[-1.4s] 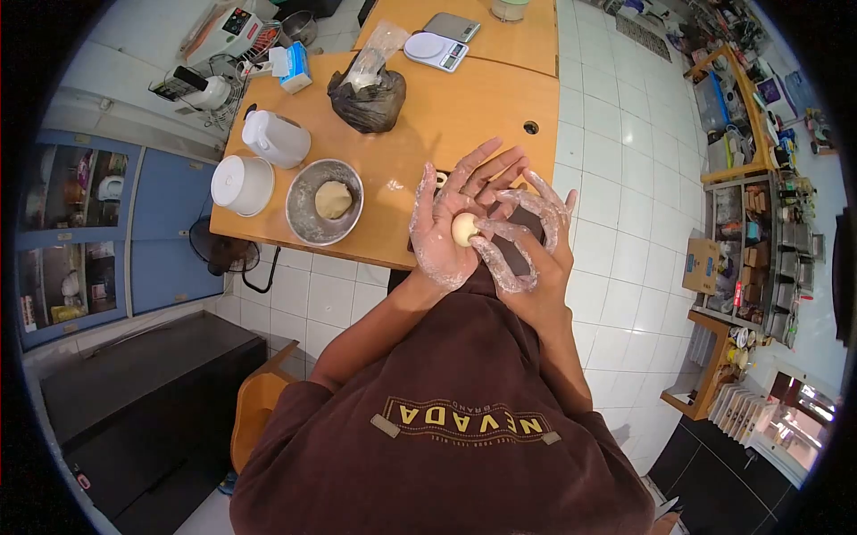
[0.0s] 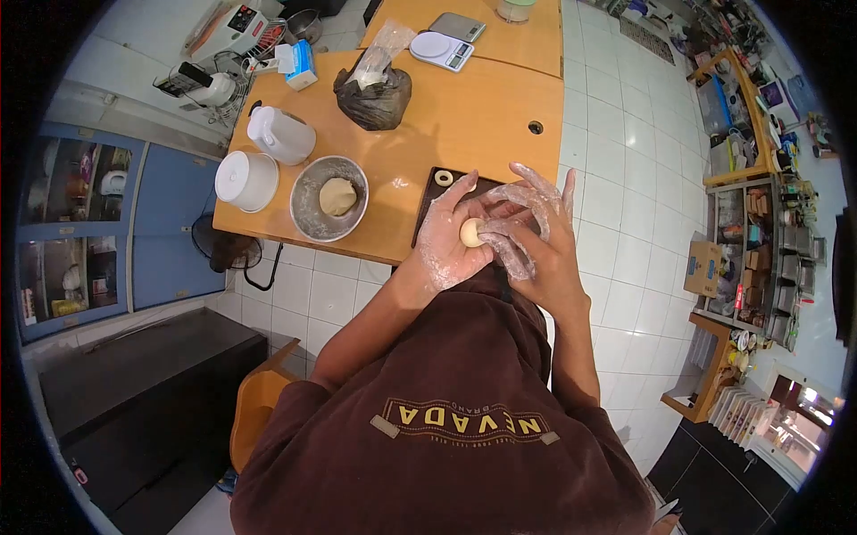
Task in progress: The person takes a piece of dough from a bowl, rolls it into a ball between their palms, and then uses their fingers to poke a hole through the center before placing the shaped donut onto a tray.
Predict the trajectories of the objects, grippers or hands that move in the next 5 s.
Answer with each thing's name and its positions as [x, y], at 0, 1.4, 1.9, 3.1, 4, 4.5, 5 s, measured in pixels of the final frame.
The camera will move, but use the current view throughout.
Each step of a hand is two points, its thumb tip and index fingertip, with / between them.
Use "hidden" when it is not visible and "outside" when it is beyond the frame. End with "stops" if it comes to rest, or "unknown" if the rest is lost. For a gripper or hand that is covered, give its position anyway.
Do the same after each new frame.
small round piece of dough: [471, 233] [468, 222] [470, 234] [357, 167] [319, 157] [329, 174] [321, 175]
left hand: [467, 174]/[511, 188] [426, 150]/[511, 134] [419, 166]/[500, 143] [305, 111]/[388, 83] [281, 102]/[352, 80] unknown
right hand: [494, 240]/[489, 228] [469, 225]/[520, 176] [479, 233]/[530, 180] [362, 169]/[420, 134] [324, 156]/[387, 131] [333, 163]/[401, 137] [326, 171]/[400, 142]

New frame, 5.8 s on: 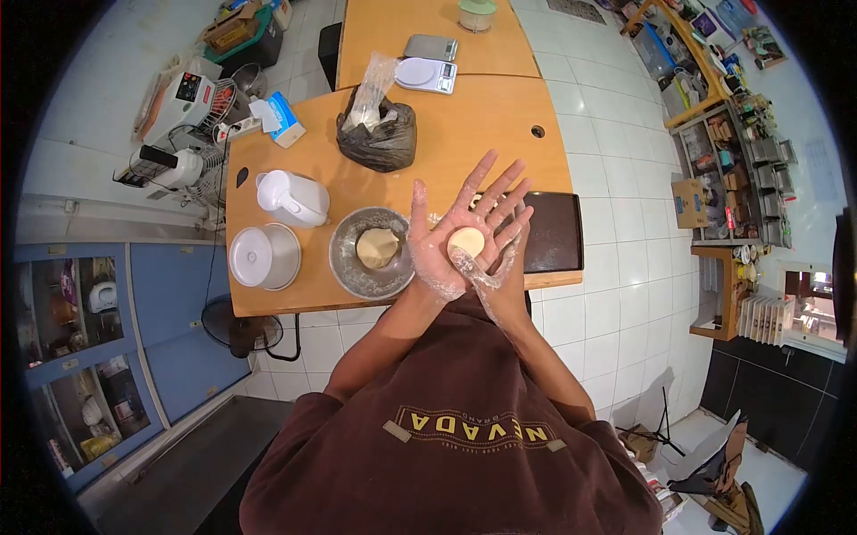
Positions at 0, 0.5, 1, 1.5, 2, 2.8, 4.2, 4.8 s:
left hand: [407, 181]/[494, 156] [425, 190]/[509, 168] [403, 188]/[486, 161] [399, 187]/[480, 158] [406, 182]/[489, 157] [409, 178]/[491, 156] [404, 183]/[484, 155] [389, 185]/[468, 149]
right hand: [451, 256]/[515, 201] [469, 246]/[519, 202] [458, 253]/[506, 205] [458, 252]/[502, 204] [462, 243]/[502, 198] [472, 231]/[517, 194] [454, 250]/[519, 199] [462, 241]/[507, 198]

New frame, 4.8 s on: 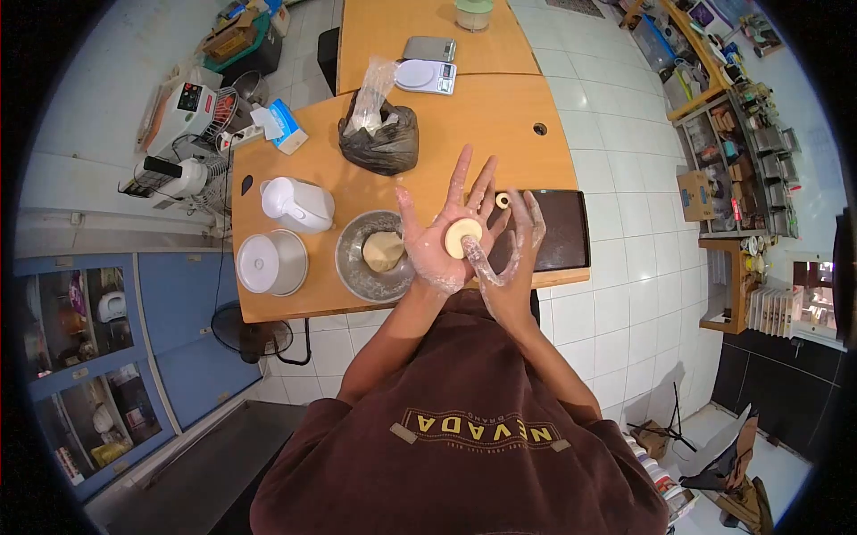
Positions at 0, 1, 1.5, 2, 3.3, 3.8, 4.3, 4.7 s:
small round piece of dough: [463, 238] [462, 234] [466, 233] [465, 235] [462, 228] [462, 236] [477, 233] [482, 228]
right hand: [465, 243]/[509, 198] [459, 238]/[513, 194] [460, 233]/[506, 192] [453, 243]/[518, 193] [460, 243]/[498, 198] [466, 243]/[475, 225] [481, 240]/[489, 216] [486, 232]/[491, 217]

